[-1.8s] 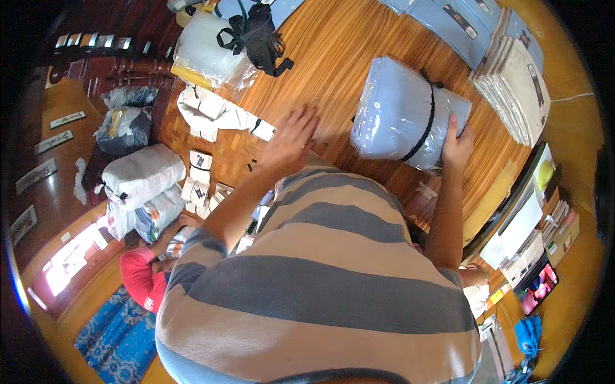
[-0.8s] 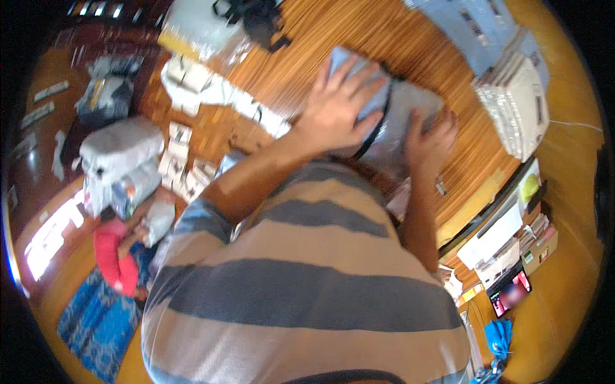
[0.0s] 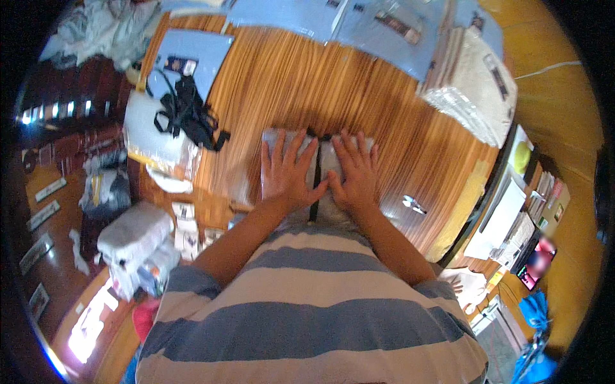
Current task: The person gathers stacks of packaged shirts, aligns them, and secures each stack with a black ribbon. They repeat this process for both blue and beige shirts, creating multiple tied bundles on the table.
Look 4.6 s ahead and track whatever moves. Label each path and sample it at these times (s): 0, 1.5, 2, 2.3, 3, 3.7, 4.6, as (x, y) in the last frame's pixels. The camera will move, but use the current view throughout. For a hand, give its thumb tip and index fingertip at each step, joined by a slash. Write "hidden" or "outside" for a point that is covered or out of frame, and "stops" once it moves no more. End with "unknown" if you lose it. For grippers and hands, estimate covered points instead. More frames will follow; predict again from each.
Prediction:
tied bundle of blue packaged shirts: (319, 175) (326, 155) (309, 158) (309, 151) (310, 137) (309, 126) (327, 128)
left hand: (325, 179)/(314, 139) (294, 164)/(288, 142) (268, 163)/(248, 128) (278, 174)/(234, 141) (263, 139)/(258, 123) (260, 134)/(260, 119) outside
right hand: (329, 171)/(337, 138) (377, 165)/(373, 158) (361, 207)/(369, 196) (342, 196)/(341, 173) (354, 148)/(349, 153) (352, 133)/(347, 128) (360, 140)/(360, 133)

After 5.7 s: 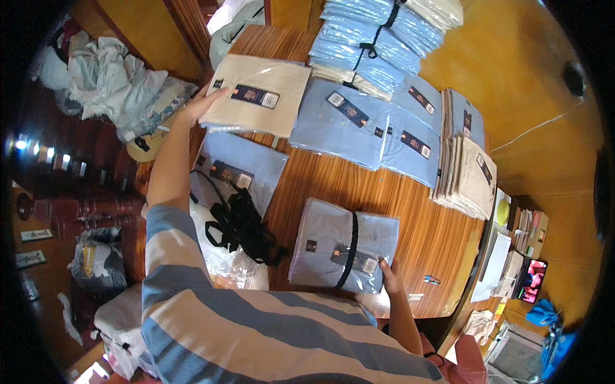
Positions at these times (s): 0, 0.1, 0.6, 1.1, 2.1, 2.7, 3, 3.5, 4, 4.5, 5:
tied bundle of blue packaged shirts: (345, 247) (347, 252) (340, 248) (289, 191) (267, 45) (273, 38) stops
beige packaged shirt: (477, 175) (477, 175) (477, 175) (477, 175) (477, 175) (477, 175) (477, 175) (477, 175) (477, 175) (466, 199) (353, 270)
left hand: (228, 88)/(219, 84) (228, 90)/(218, 86) (309, 245)/(289, 215) (223, 211)/(238, 188) (254, 27)/(240, 30) (206, 62)/(227, 53) (308, 274)/(310, 253) (337, 256)/(329, 236) (341, 249)/(330, 231) (343, 263)/(329, 237) (325, 278)/(319, 270)
right hand: (380, 262)/(378, 252) (381, 271)/(378, 262) (366, 273)/(381, 256) (379, 275)/(353, 213) (295, 249)/(297, 223) (294, 242)/(295, 217) (323, 253)/(325, 240) (382, 283)/(383, 274) (463, 205)/(482, 195) (463, 217)/(464, 207) (458, 213)/(466, 201)

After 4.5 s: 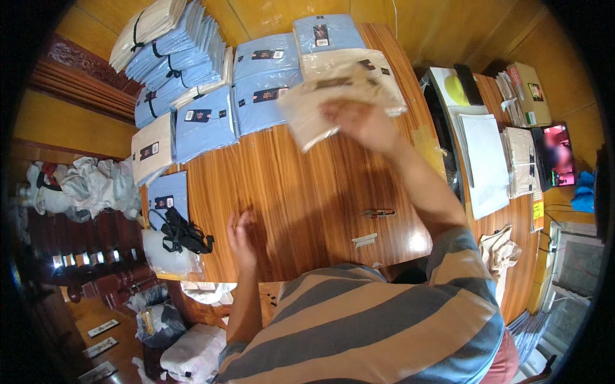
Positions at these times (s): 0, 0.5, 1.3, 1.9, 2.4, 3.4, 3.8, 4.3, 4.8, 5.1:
beige packaged shirt: (332, 104) (284, 234) hidden hidden hidden hidden hidden hidden hidden hidden
beige packaged shirt: (363, 69) (363, 69) (256, 236) (241, 234) hidden hidden hidden hidden hidden hidden
beige packaged shirt: hidden hidden (348, 88) (298, 161) (280, 224) (274, 222) hidden hidden hidden hidden
beige packaged shirt: hidden hidden hidden (349, 88) (350, 86) (243, 159) (239, 221) (255, 219) hidden hidden
beige packaged shirt: hidden hidden hidden hidden hidden (312, 101) (312, 101) (340, 91) (223, 217) (266, 229)
left hand: (237, 228)/(237, 212) (261, 250)/(261, 244) (244, 239)/(255, 234) (247, 240)/(252, 227) (266, 243)/(251, 229) (256, 229)/(256, 216) (270, 244)/(245, 220) (260, 255)/(233, 218) (258, 246)/(251, 218) (240, 227)/(258, 222)
right hand: (343, 124)/(325, 113) (341, 122)/(332, 106) (314, 214)/(305, 210) (309, 191)/(307, 180) (371, 106)/(361, 88) (285, 176)/(280, 166) (238, 192)/(238, 184) (350, 115)/(344, 103) (286, 217)/(276, 205) (314, 238)/(325, 221)

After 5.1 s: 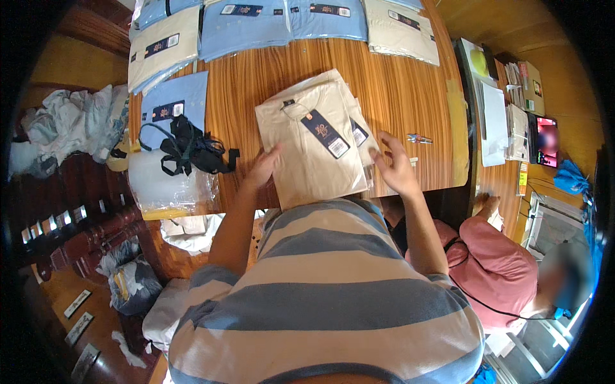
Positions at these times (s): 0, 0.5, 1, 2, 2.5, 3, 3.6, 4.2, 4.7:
beige packaged shirt: hidden hidden hidden hidden hidden hidden (294, 141) (272, 140) (395, 102)
beige packaged shirt: hidden hidden hidden (288, 140) (260, 140) (267, 136) (382, 132) stops
beige packaged shirt: (312, 141) (309, 153) (305, 143) (376, 126) (381, 132) (381, 132) hidden hidden hidden
small metal thread snips: (419, 139) (419, 139) (429, 119) (437, 101) stops
left hand: (269, 142)/(285, 141) (287, 149)/(274, 140) (275, 145)/(266, 136) (263, 150)/(255, 144) (229, 145)/(221, 149) (238, 138)/(224, 137) (349, 137)/(332, 121) (244, 143)/(226, 148) (378, 113)/(406, 65)
right hand: (373, 152)/(381, 137) (345, 168)/(351, 163) (419, 131)/(435, 117) (398, 135)/(401, 135) (418, 141)/(412, 147) (427, 129)/(433, 130) (401, 141)/(412, 136) (433, 124)/(435, 123) (401, 85)/(406, 71)

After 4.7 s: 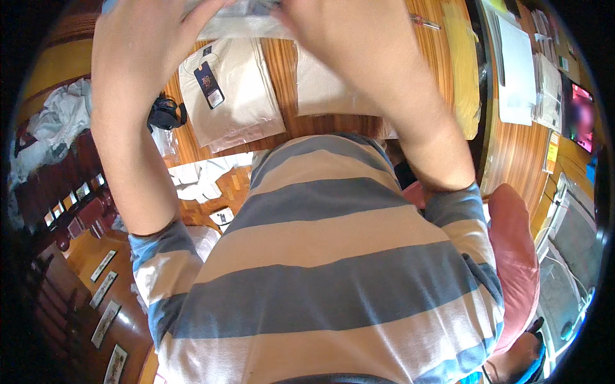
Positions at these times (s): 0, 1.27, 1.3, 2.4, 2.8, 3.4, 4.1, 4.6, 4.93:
beige packaged shirt: hidden hidden hidden (225, 89) (202, 75) (366, 56) (309, 109) (294, 73) (293, 83)
beige packaged shirt: (229, 91) (212, 82) (210, 72) (349, 63) (347, 62) hidden hidden hidden hidden
beige packaged shirt: (240, 17) (346, 63) (346, 63) hidden hidden hidden hidden hidden hidden
left hand: (200, 44)/outside (176, 98)/(168, 92) (173, 93)/(165, 86) (205, 97)/(195, 95) (181, 83)/(172, 74) (325, 56)/(300, 37) (290, 134)/(279, 95) (264, 58)/(261, 53) (265, 66)/(271, 66)
right hand: outside (390, 76)/(417, 56) (389, 67)/(420, 38) (379, 72)/(395, 69) (376, 73)/(396, 72) (407, 54)/(404, 63) (331, 127)/(353, 78) (334, 60)/(340, 54) (335, 63)/(350, 67)

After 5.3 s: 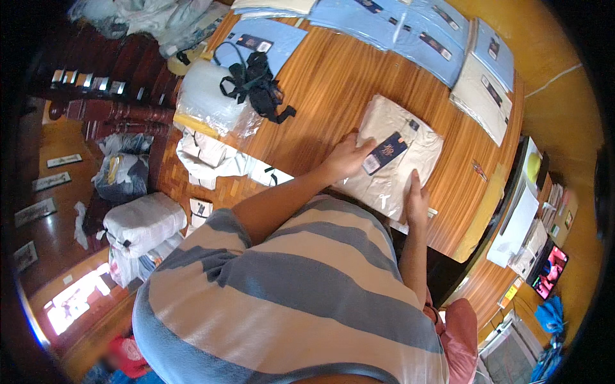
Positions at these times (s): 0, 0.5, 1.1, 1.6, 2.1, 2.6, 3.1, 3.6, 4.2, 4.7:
beige packaged shirt: (391, 158) (394, 157) (394, 157) (394, 157) (394, 157) (386, 181) (393, 181) (395, 200) (388, 210) (394, 151)
black ribbon: (283, 114) (280, 109) (283, 110) (388, 172) (389, 153) (366, 193) (371, 188) (372, 110) hidden hidden
left hand: (374, 143)/(357, 138) (279, 114)/(269, 120) (250, 91)/(273, 96) (362, 154)/(383, 120) (370, 130)/(350, 118) (355, 181)/(357, 137) (366, 183)/(376, 148) (360, 200)/(381, 164) (355, 205)/(367, 170) (397, 124)/(384, 120)
right hand: (415, 172)/(411, 185) (428, 186)/(428, 191) (261, 145)/(279, 92) (409, 205)/(407, 206) (422, 174)/(428, 186) (384, 202)/(413, 181) (402, 210)/(413, 192) (402, 56)/(406, 57) (416, 234)/(422, 206) (422, 162)/(421, 169)

